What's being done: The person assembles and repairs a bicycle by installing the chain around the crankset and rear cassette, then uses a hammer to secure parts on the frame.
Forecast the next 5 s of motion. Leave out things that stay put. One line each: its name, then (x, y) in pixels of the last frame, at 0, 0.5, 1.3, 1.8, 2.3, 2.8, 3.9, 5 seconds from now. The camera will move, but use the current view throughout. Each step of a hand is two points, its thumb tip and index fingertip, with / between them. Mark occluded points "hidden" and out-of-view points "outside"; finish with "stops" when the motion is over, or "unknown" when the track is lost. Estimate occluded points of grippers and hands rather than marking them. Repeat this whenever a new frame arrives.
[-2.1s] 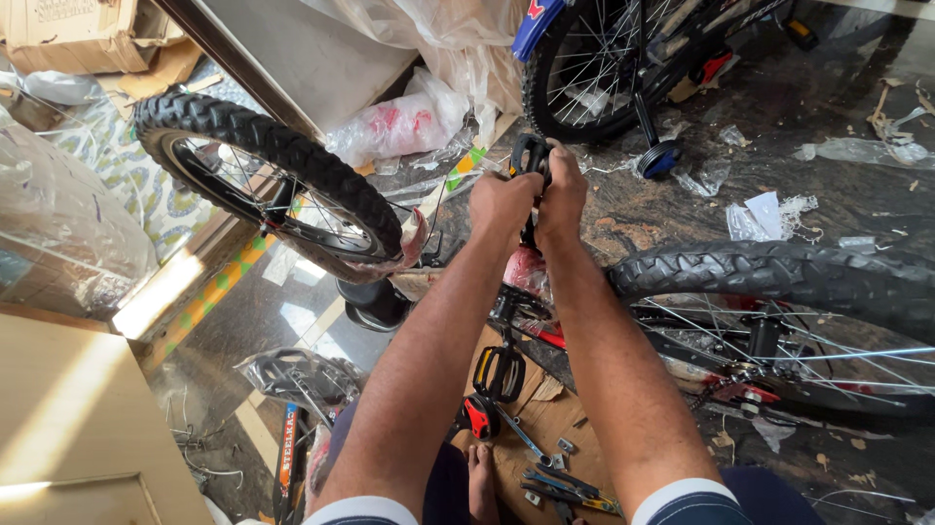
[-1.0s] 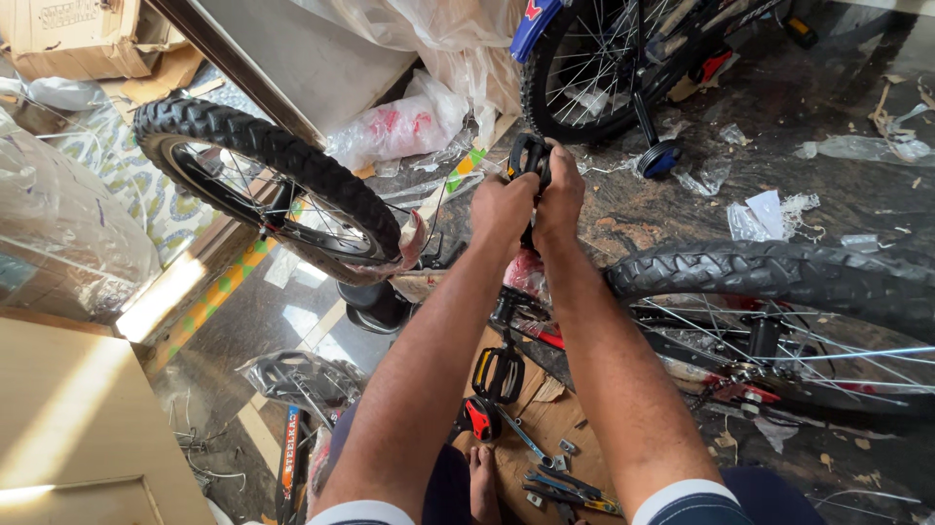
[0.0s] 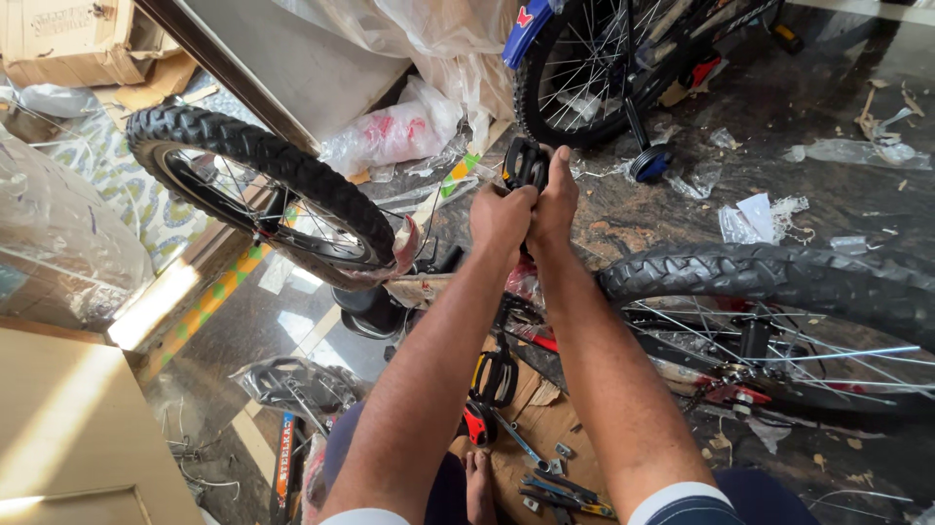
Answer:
black pedal with yellow reflectors: (524, 163) (526, 163) (540, 173) (568, 162) stops
black crankset with chainring: (501, 330) (501, 330) (501, 330) (501, 330) (501, 330) (501, 330) (501, 330) (505, 308)
left hand: (527, 191)/(515, 195) (532, 187)/(503, 188) (549, 206)/(514, 195) (645, 314)/(637, 279) (593, 435)/(602, 418) (602, 493)/(610, 475) (555, 462)/(565, 446) (492, 334)/(474, 320)
right hand: (567, 150)/(533, 149) (575, 149)/(532, 150) (579, 163)/(561, 168) (322, 401)/(317, 358) (466, 423)/(464, 417) outside/(448, 510) (608, 492)/(606, 482) (635, 340)/(616, 317)

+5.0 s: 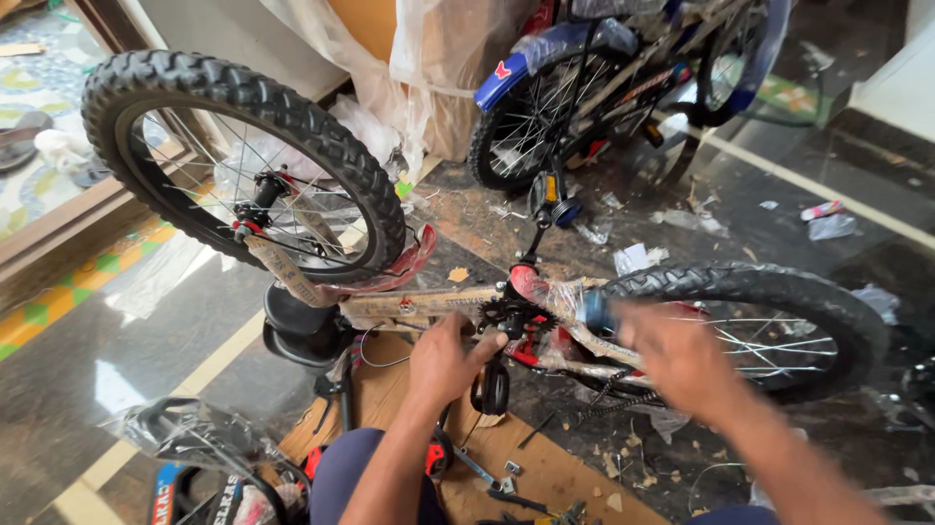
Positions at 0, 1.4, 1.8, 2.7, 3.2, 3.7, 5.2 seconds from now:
black pedal with yellow reflectors: (491, 388) (455, 397) (451, 401) (459, 401) (459, 398) (453, 399) (446, 401)
blue-handled wrench: (596, 309) (559, 198) (556, 214) (568, 173) (591, 175) (556, 207) hidden
black crankset with chainring: (510, 315) (493, 314) stops
left hand: (501, 338)/(470, 329) (498, 334)/(484, 356) stops
right hand: (634, 333)/(613, 318) (574, 199)/(565, 201) (581, 222)/(569, 213) (571, 177)/(585, 133) (597, 173)/(624, 130) (573, 201)/(568, 204) (565, 210)/(568, 213)

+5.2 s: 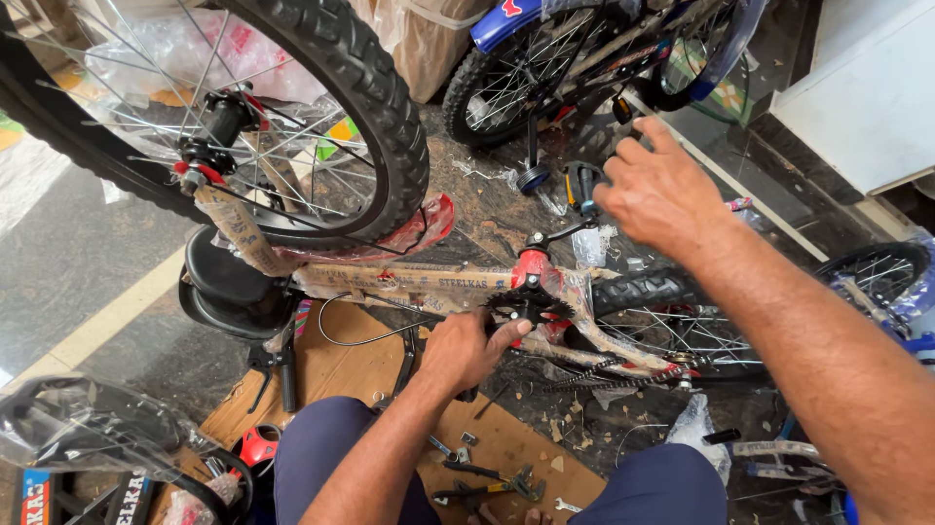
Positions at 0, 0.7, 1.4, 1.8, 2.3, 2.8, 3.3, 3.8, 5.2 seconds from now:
blue-handled wrench: hidden (602, 212) (607, 185) (598, 203) (602, 209) (627, 198) (616, 203) (605, 209) hidden
right hand: (622, 196)/(620, 199) (614, 234)/(617, 231) (648, 184)/(620, 175) (622, 213)/(625, 212) (598, 224)/(596, 217) (660, 216)/(641, 202) (604, 204)/(617, 202) (618, 221)/(611, 217) (606, 222)/(624, 221)

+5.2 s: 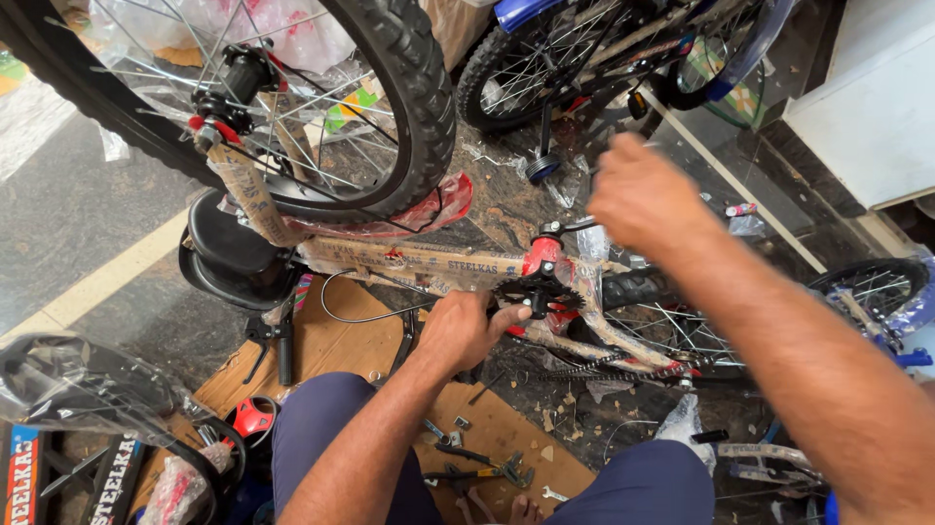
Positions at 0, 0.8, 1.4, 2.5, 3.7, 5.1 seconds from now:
black pedal with yellow reflectors: hidden (593, 161) (577, 153) (592, 164) hidden (608, 179)
black pedal with yellow reflectors: (467, 372) (481, 371) (497, 373) (492, 375) (479, 364) (467, 364)
blue-handled wrench: hidden (618, 197) (590, 191) (591, 241) hidden hidden
left hand: (526, 311)/(486, 317) (521, 312)/(501, 321) (516, 311)/(504, 326) (525, 315)/(507, 325) (526, 308)/(488, 316) (509, 306)/(484, 312)
right hand: (621, 215)/(639, 214) (615, 210)/(614, 201) (588, 213)/(586, 216) (602, 241)/(604, 235) (637, 220)/(658, 221) (617, 199)/(634, 203)

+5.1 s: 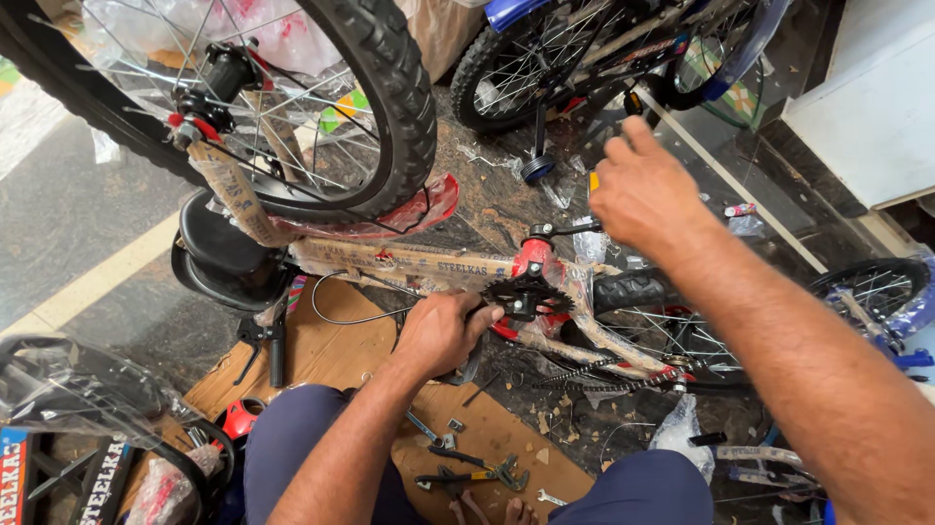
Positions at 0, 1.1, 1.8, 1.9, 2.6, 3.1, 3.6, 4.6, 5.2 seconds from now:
black pedal with yellow reflectors: (459, 370) (464, 365) (460, 363) (459, 364) (460, 361) (456, 366) (463, 365) (541, 356) (541, 356)
blue-handled wrench: hidden (638, 184) (545, 181) (554, 190) (550, 191) (547, 192) (617, 200) (488, 465) (445, 442)
black crankset with chainring: (527, 296) (523, 290) (526, 293) (528, 294) (520, 289) (524, 297) (523, 290) (592, 300) (592, 300)
left hand: (499, 311)/(476, 317) (495, 304)/(476, 316) (497, 304)/(470, 320) (495, 303)/(470, 319) (490, 299)/(470, 316) (491, 302)/(469, 319) (490, 295)/(471, 314) (485, 477)/(473, 461) (460, 468)/(448, 459)
right hand: (607, 202)/(624, 206) (674, 208)/(649, 191) (567, 223)/(591, 226) (593, 219)/(609, 225) (621, 189)/(620, 191) (577, 219)/(600, 221) (627, 205)/(623, 194) (525, 457)/(529, 433) (520, 455)/(530, 426)

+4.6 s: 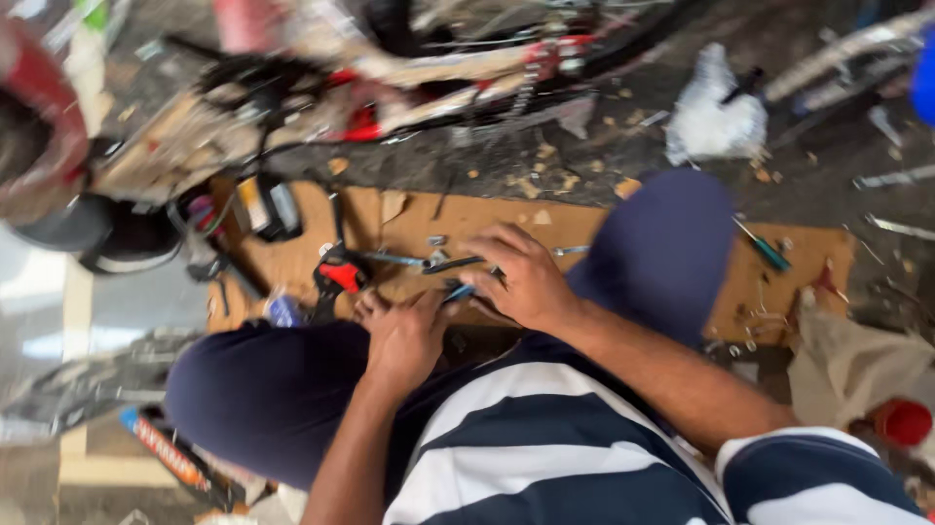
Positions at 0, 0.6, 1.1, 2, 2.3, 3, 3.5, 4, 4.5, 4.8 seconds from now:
black pedal with yellow reflectors: (269, 207) (269, 207) (269, 207) (269, 207) (269, 207) (185, 108) (360, 122) (331, 150) (219, 158) (362, 129)
blue-handled wrench: (459, 293) (384, 299) (377, 315) (438, 228) (416, 255) stops
black crankset with chainring: (263, 82) (263, 82) (263, 82) (263, 82) (263, 82) (231, 6) (249, 30) (257, 44) (255, 42) (253, 36)
left hand: (449, 309)/(437, 298) (388, 322)/(379, 317) (381, 334)/(370, 328) (443, 237)/(436, 222) (320, 180)/(264, 167) (228, 125)/(212, 124) (380, 141)/(332, 146) (355, 165)/(335, 165) (260, 176)/(215, 163) (377, 152)/(353, 152)
right hand: (468, 278)/(465, 250) (430, 288)/(436, 250) (425, 295)/(435, 275) (615, 273)/(615, 261) (621, 127)/(621, 119) outside outside outside outside outside

